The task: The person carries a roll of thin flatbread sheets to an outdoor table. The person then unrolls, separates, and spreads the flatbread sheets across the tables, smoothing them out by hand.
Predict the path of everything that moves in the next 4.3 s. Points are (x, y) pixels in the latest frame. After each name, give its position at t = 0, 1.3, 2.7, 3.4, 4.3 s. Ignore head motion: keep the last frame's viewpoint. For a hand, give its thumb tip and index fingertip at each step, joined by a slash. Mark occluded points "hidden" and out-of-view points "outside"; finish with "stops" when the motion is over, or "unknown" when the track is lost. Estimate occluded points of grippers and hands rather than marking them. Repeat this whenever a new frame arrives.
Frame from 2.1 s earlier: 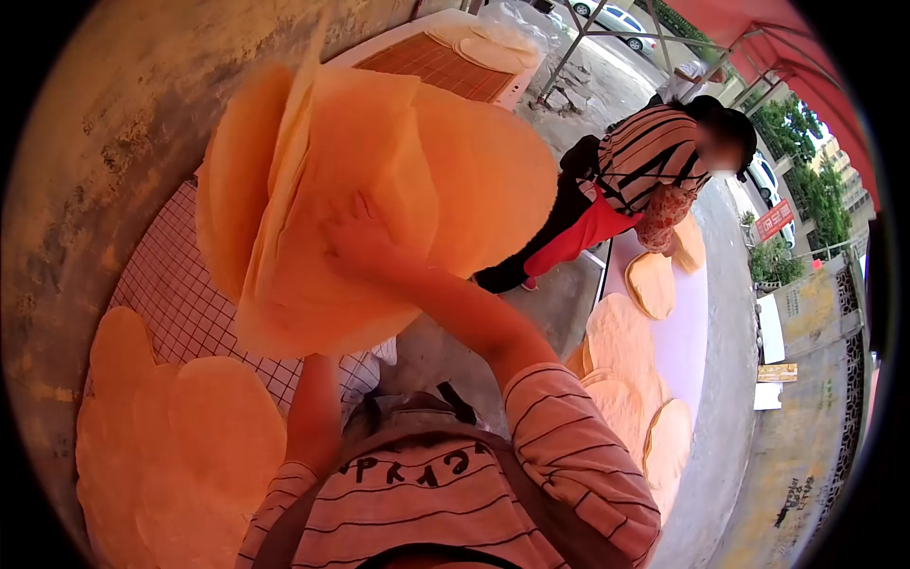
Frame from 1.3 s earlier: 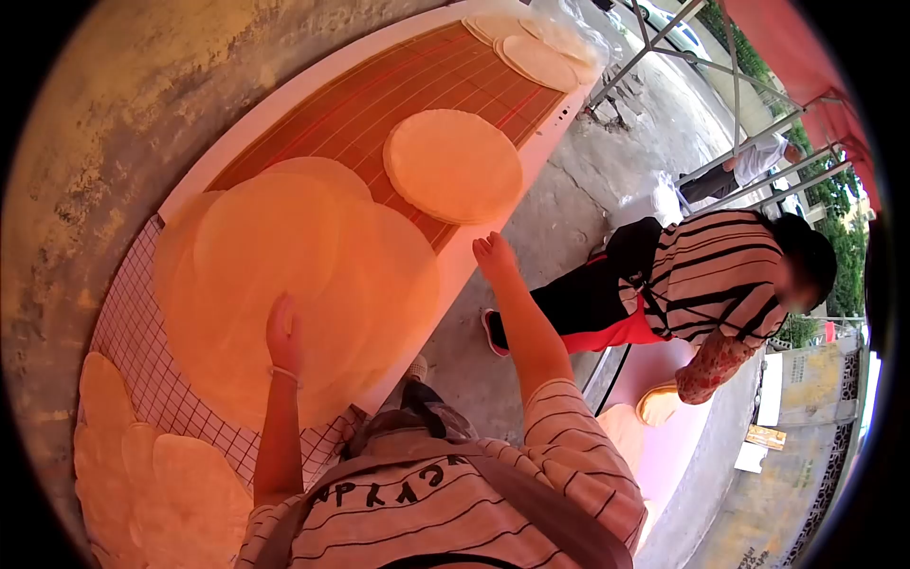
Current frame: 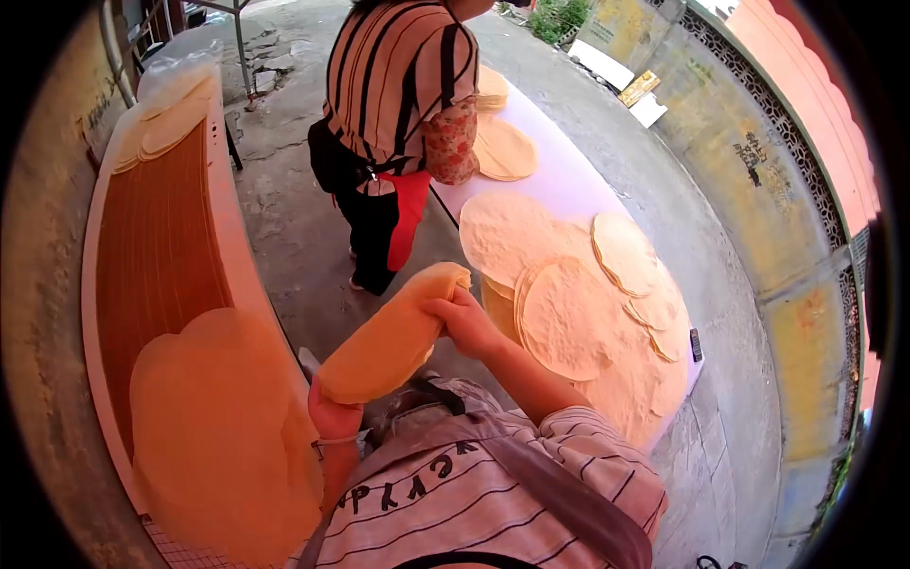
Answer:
neat stack of round flatbreads: (391, 339) (568, 312) (576, 293) (590, 352) (605, 373)
thin round flatbread sheet: hidden hidden (571, 310) (667, 323) (669, 297)
left hand: (310, 379)/(329, 361) (516, 312)/(522, 313) (529, 314)/(530, 320) (542, 353)/(541, 354) (560, 353)/(558, 356)
right hand: (423, 301)/(415, 292) (708, 126)/(707, 120) (541, 305)/(543, 305) (667, 321)/(667, 326) (731, 302)/(726, 296)

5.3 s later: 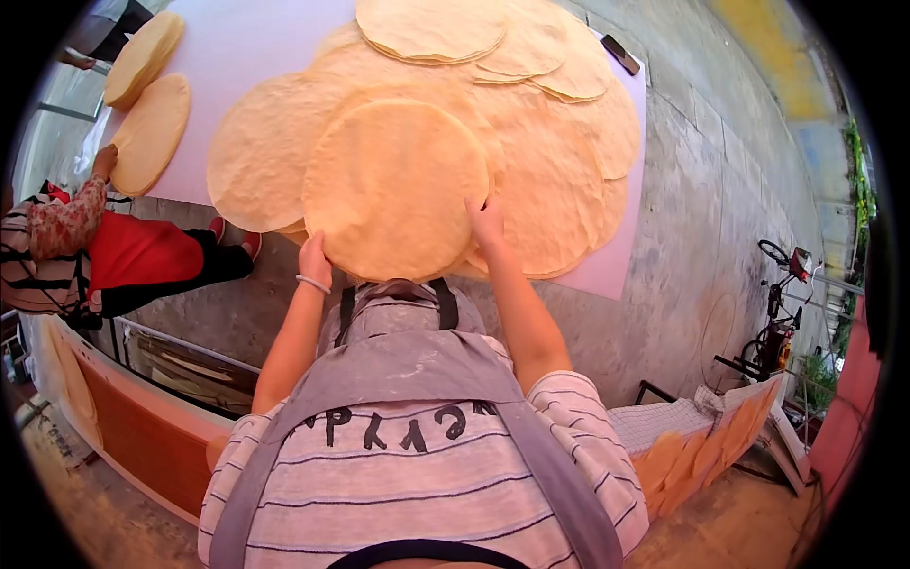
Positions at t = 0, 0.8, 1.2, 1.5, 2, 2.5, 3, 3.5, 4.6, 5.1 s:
neat stack of round flatbreads: (397, 189) (401, 191) (373, 192) (358, 141) (398, 185) (398, 184) (424, 133) (414, 169) (408, 165) (406, 158)
left hand: (321, 230)/(328, 226) (316, 230)/(328, 225) (314, 228)/(327, 223) (329, 231)/(334, 226) (324, 225)/(326, 230) (338, 224)/(326, 232) (377, 174)/(367, 158) (346, 212)/(345, 209) (327, 190)/(325, 196) (340, 194)/(344, 195)
right hand: (467, 198)/(473, 197) (473, 206)/(477, 202) (366, 148)/(374, 145) (456, 138)/(455, 130) (470, 211)/(476, 204) (463, 211)/(480, 203) (530, 183)/(502, 171) (474, 208)/(477, 204) (471, 209)/(481, 205) (468, 187)/(478, 181)

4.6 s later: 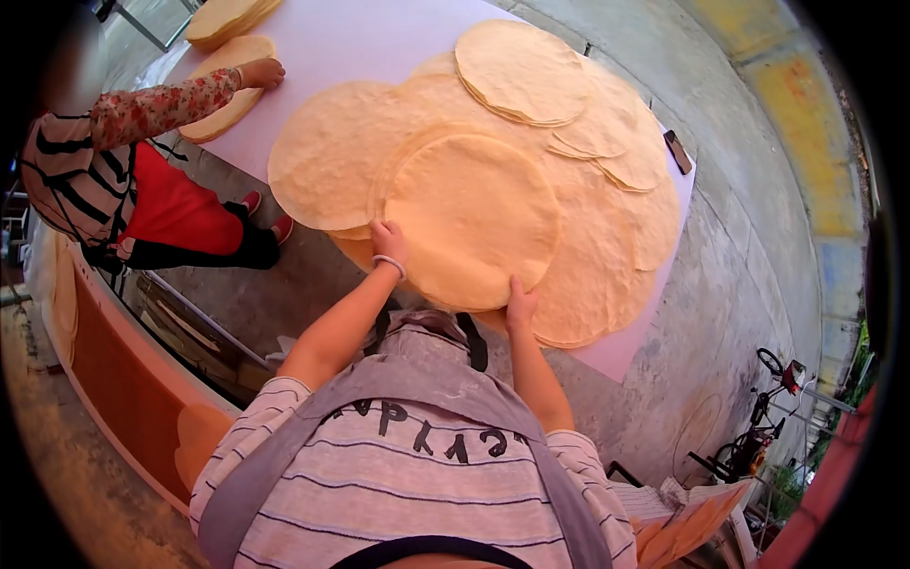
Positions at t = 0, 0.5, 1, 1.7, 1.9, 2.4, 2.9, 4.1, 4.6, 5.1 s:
neat stack of round flatbreads: (471, 220) (473, 215) (441, 212) (206, 145) (231, 102) (269, 56) (285, 65) (277, 20) outside (230, 3)
left hand: (390, 220)/(386, 225) (402, 228)/(403, 229) (319, 198)/(329, 196) (136, 173)/(149, 165) (159, 130)/(174, 122) (191, 79)/(205, 74) (211, 77)/(223, 77) (198, 44)/(208, 42) outside (198, 36)/(199, 42)
right hand: (515, 277)/(523, 274) (522, 260)/(530, 255) (560, 189)/(557, 173) (286, 50)/(312, 38) (312, 19)/(327, 15) (362, 4)/(371, 6) (376, 22)/(383, 21) outside outside outside

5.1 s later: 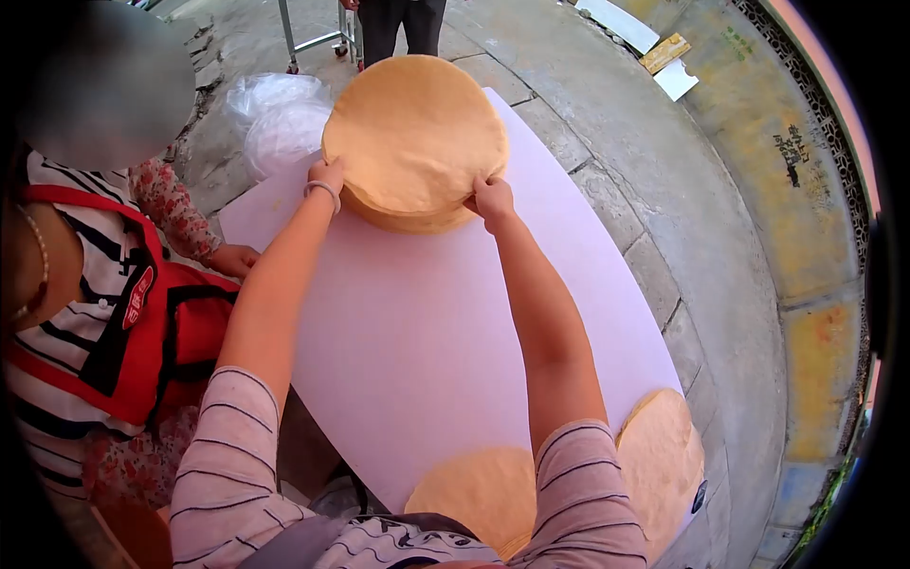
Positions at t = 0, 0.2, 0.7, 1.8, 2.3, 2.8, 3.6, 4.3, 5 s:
neat stack of round flatbreads: (415, 135) (413, 134) (411, 133) (425, 213) stops
small stack of round flatbreads: hidden hidden hidden outside outside outside (601, 561) (481, 460) (481, 460)
thin round flatbread sheet: hidden hidden hidden hidden hidden hidden outside (601, 428) (601, 428)
left hand: (340, 157)/(336, 163) (340, 151)/(341, 160) (371, 166)/(342, 147) (462, 533)/(482, 515) (521, 553)/(516, 539) outside (581, 535)/(591, 518) (431, 532)/(428, 515) outside
right hand: (475, 174)/(472, 182) (481, 173)/(474, 179) (483, 249)/(485, 265) (498, 562)/(527, 557) outside outside outside (521, 551)/(537, 532) outside

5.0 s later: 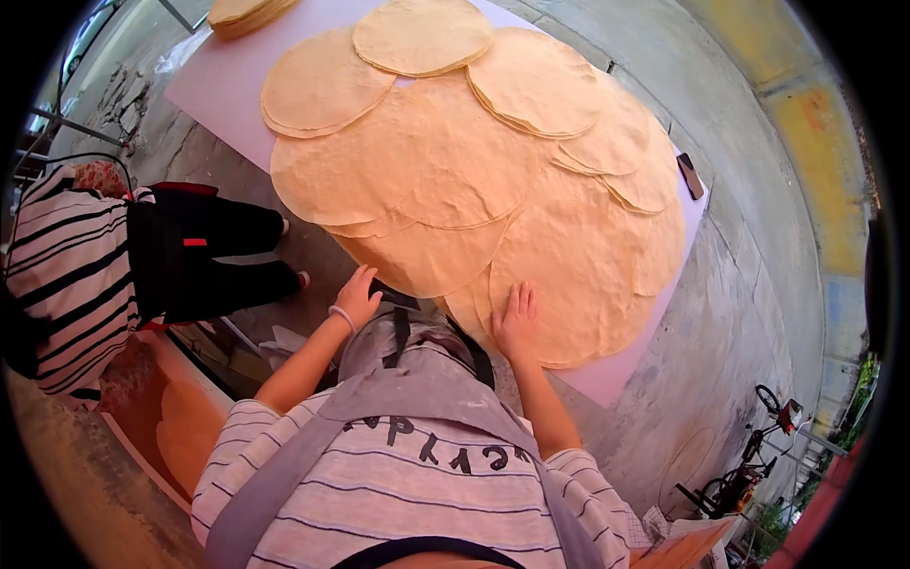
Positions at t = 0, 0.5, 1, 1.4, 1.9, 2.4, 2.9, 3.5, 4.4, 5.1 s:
thin round flatbread sheet: (576, 277) (565, 300) (610, 272) (544, 93) (544, 93) (544, 93) hidden hidden hidden hidden
thin round flatbread sheet: hidden hidden hidden (576, 314) (692, 304) (545, 94) stops
few layered round flatbreads: hidden hidden hidden hidden (572, 314) (546, 316) (493, 117) (343, 95) stops
left hand: (379, 296)/(374, 270) (380, 358)/(377, 339) (441, 352)/(447, 340) (501, 315)/(504, 320) (531, 332)/(533, 331) (510, 317)/(501, 299) (421, 137)/(412, 107) (488, 267)/(490, 235) (535, 416)/(526, 398) (462, 545)/(444, 559)
right hand: (497, 312)/(518, 288) (547, 317)/(548, 313) (569, 331)/(567, 320) (512, 355)/(525, 338) (716, 365)/(715, 352) (563, 385)/(557, 373) (612, 354)/(611, 343) (573, 388)/(576, 377) (574, 367)/(588, 340) (509, 417)/(508, 401)

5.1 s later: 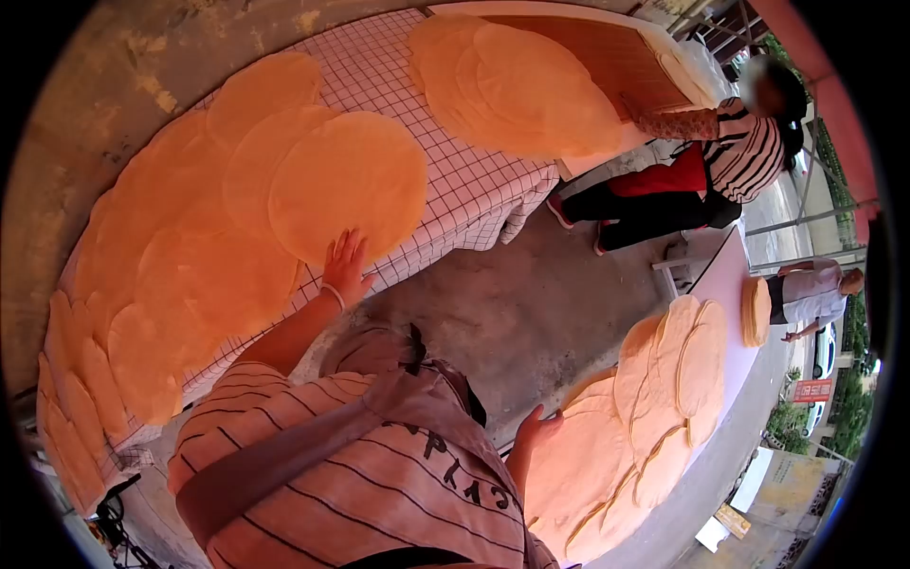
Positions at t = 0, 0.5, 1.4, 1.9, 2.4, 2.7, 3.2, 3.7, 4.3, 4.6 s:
floppy round flatbread sheet: hidden hidden (84, 420) (84, 420) (84, 422) (74, 420) (76, 459) (47, 440) (70, 444) (50, 453)
left hand: (372, 278)/(369, 241) (335, 278)/(331, 262) (249, 482)/(245, 476) (214, 522)/(211, 516) (252, 558)/(256, 555) (262, 550)/(268, 553) (115, 512)/(117, 508) (95, 490)/(94, 486) (97, 497)/(96, 492) (80, 492)/(77, 486)
right hand: (540, 407)/(560, 410) (400, 301)/(408, 286) (322, 264)/(325, 254) (132, 446)/(120, 436) (105, 441)/(97, 438) (72, 427)/(70, 420) (59, 464)/(58, 459) (61, 467)/(60, 464) (63, 448)/(65, 441) unknown

